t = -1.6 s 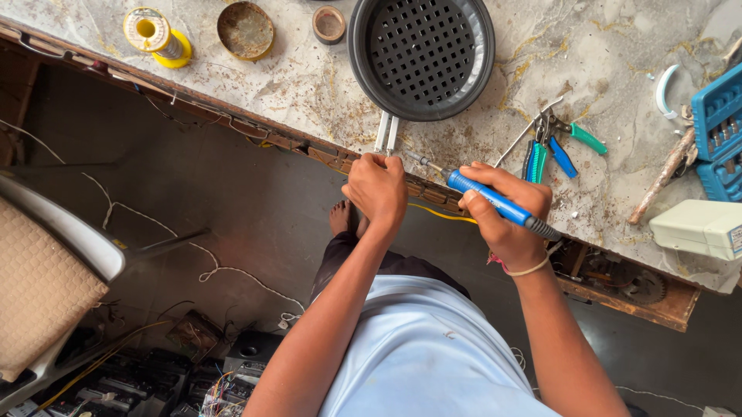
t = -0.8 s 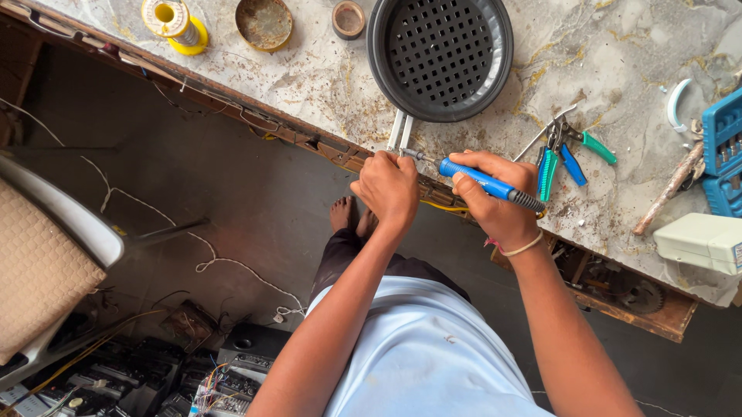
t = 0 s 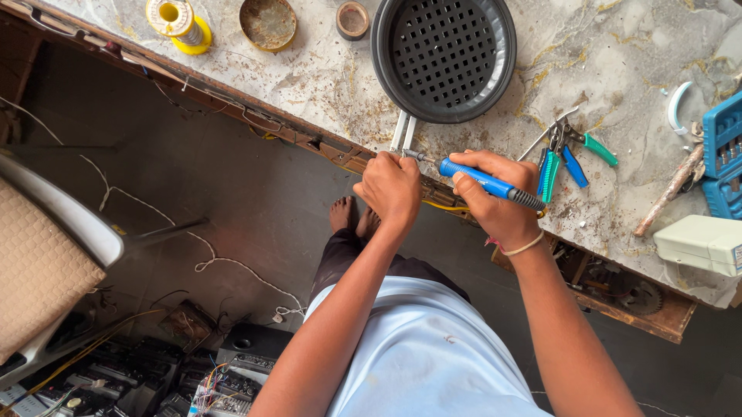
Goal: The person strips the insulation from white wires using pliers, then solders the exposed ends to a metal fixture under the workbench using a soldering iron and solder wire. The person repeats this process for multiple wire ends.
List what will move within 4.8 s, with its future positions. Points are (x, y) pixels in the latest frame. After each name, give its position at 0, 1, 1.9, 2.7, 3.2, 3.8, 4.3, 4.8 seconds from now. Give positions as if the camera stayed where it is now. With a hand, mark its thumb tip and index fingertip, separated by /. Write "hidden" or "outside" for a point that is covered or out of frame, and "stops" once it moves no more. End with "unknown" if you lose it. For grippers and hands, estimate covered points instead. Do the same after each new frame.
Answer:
blue soldering iron: (473, 178) (474, 177) (483, 175) (506, 175) (493, 158) (384, 109) (350, 99) (352, 98)
left hand: (402, 159)/(399, 166) (404, 159)/(399, 165) (407, 160)/(399, 168) (409, 172)/(392, 174) (407, 167)/(404, 172) (409, 172)/(406, 177) (402, 168)/(400, 175) (414, 169)/(406, 175)
right hand: (459, 173)/(454, 156) (459, 170)/(453, 155) (467, 168)/(462, 154) (493, 171)/(485, 154) (481, 155)/(472, 137) (393, 104)/(384, 100) (360, 89)/(351, 95) (360, 90)/(351, 98)

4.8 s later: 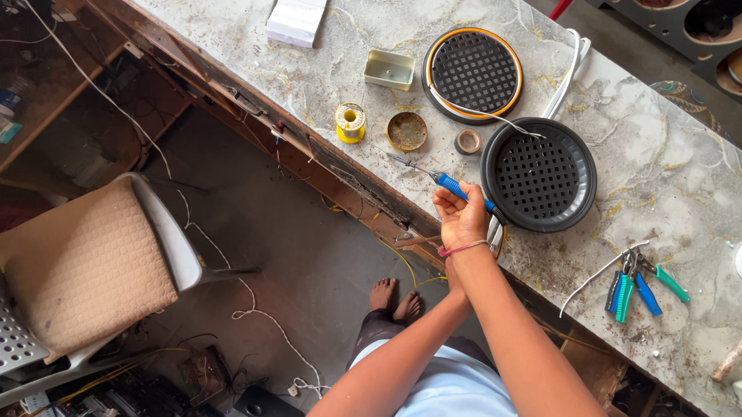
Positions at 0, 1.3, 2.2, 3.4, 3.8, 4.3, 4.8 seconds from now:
blue soldering iron: (456, 188) (602, 303) (578, 283) (592, 288) (592, 288) (595, 288) (609, 289)
left hand: (490, 254)/(479, 258) (499, 252)/(493, 252) (497, 251)/(493, 247) (495, 249)/(490, 248) (496, 250)/(492, 248) (495, 251)/(492, 248) (496, 259)/(490, 260)
right hand: (464, 183)/(454, 187) (582, 299)/(589, 287) (558, 280)/(562, 267) (573, 284)/(575, 272) (574, 284)/(576, 272) (577, 284)/(579, 273) (592, 286)/(594, 274)

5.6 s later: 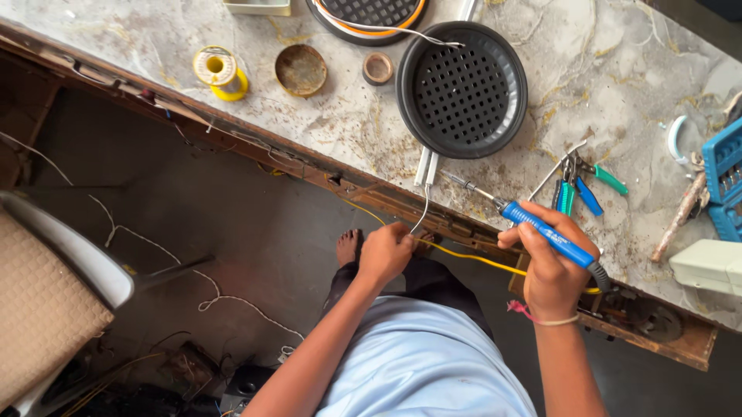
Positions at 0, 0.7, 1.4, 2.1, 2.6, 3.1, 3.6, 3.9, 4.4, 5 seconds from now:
blue soldering iron: (538, 228) (541, 239) (505, 233) (313, 176) (323, 171) stops
green-handled wire stripper: (583, 176) (583, 176) (583, 176) (583, 176) (583, 176) (574, 201) (608, 209) (627, 225) (612, 207) (612, 207)
left hand: (409, 234)/(408, 230) (440, 212)/(431, 219) (408, 226)/(405, 217) (324, 281)/(325, 277) (353, 240)/(354, 238) (469, 214)/(469, 211) (501, 245)/(495, 236) (507, 245)/(496, 240) (546, 242)/(564, 238) (556, 232)/(557, 202)
right hand: (527, 224)/(523, 204) (560, 236)/(535, 215) (535, 236)/(498, 215) (332, 174)/(325, 174) (411, 229)/(399, 232) (551, 230)/(567, 227) (604, 243)/(612, 241) (612, 252)/(623, 250) (684, 227)/(691, 235) (677, 226)/(671, 233)

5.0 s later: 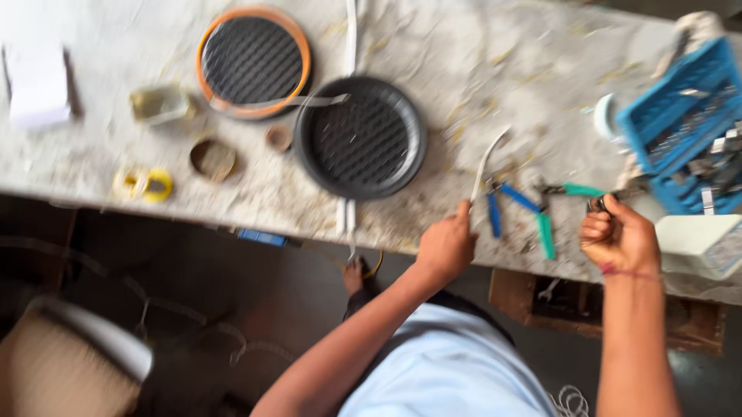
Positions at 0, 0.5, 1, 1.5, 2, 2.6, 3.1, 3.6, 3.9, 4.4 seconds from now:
silver utility knife: (598, 205) (379, 241) (352, 241) (348, 242) (342, 245) (345, 244) (340, 249) (339, 250) (336, 258) (335, 260)
left hand: (476, 236)/(469, 205) (310, 211)/(309, 208) (341, 199)/(318, 195) stops
right hand: (611, 195)/(608, 204) (364, 231)/(365, 221) (349, 225)/(356, 214) (348, 223)/(356, 213) (345, 224)/(352, 216) (345, 223)/(354, 213) (342, 225)/(350, 215) stops

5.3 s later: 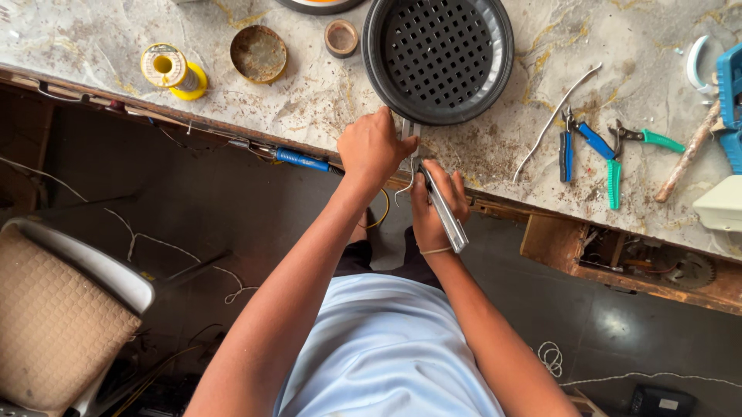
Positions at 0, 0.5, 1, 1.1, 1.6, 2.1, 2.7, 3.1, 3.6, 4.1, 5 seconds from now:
long white wire piece: (551, 119) (551, 119) (551, 119) (551, 119) (551, 119) (551, 119) (571, 91) (616, 92) (627, 95) (706, 55) outside
green-handled wire stripper: (628, 148) (628, 148) (628, 148) (628, 148) (628, 148) (628, 148) (628, 148) (628, 148) (628, 163) (628, 178) (730, 206)
blue-handled cutting pliers: (576, 138) (576, 138) (576, 138) (576, 138) (576, 138) (576, 138) (598, 167) (634, 188) (581, 185) stops
silver utility knife: (444, 208) (450, 206) (578, 204) (620, 201) (689, 129) (670, 81) (700, 118) stops
left hand: (416, 141)/(385, 130) (414, 142)/(384, 132) (414, 140)/(386, 138) (408, 137)/(384, 140) (347, 110)/(357, 119) (545, 142)/(536, 133) (564, 139)/(557, 143) (642, 127)/(629, 110) (646, 130)/(643, 121) (733, 127)/outside outside
right hand: (419, 172)/(427, 158) (423, 172)/(431, 156) (543, 176)/(538, 173) (576, 181)/(573, 180) (660, 151)/(670, 150) (661, 108)/(664, 104) (596, 186)/(630, 151) (686, 192)/(645, 164) (619, 186)/(683, 127) (657, 189)/(662, 161) outside

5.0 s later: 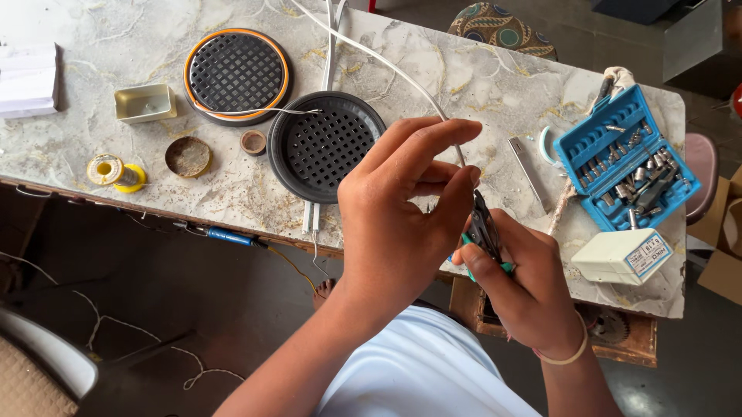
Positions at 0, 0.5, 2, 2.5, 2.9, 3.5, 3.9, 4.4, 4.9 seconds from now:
long white wire piece: (400, 73) (360, 71) (366, 99) (354, 97) (367, 103) (395, 102) (413, 97) (470, 127) (460, 152)
green-handled wire stripper: (483, 240) (467, 239) (462, 239) (458, 238) (460, 239) (493, 238) (536, 235) (521, 200) (541, 193)
left hand: (468, 169)/(476, 126) (440, 163)/(443, 124) (434, 173)/(431, 132) (432, 170)/(424, 132) (434, 172)/(426, 134) (458, 172)/(451, 134) (467, 169)/(467, 128) (497, 189)/(498, 134) (479, 176)/(475, 167)
right hand: (468, 248)/(463, 250) (448, 241)/(448, 248) (447, 246)/(444, 230) (446, 243)/(446, 229) (450, 239)/(446, 225) (465, 243)/(459, 223) (476, 234)/(474, 225) (487, 203)/(511, 188) (426, 243)/(459, 218)

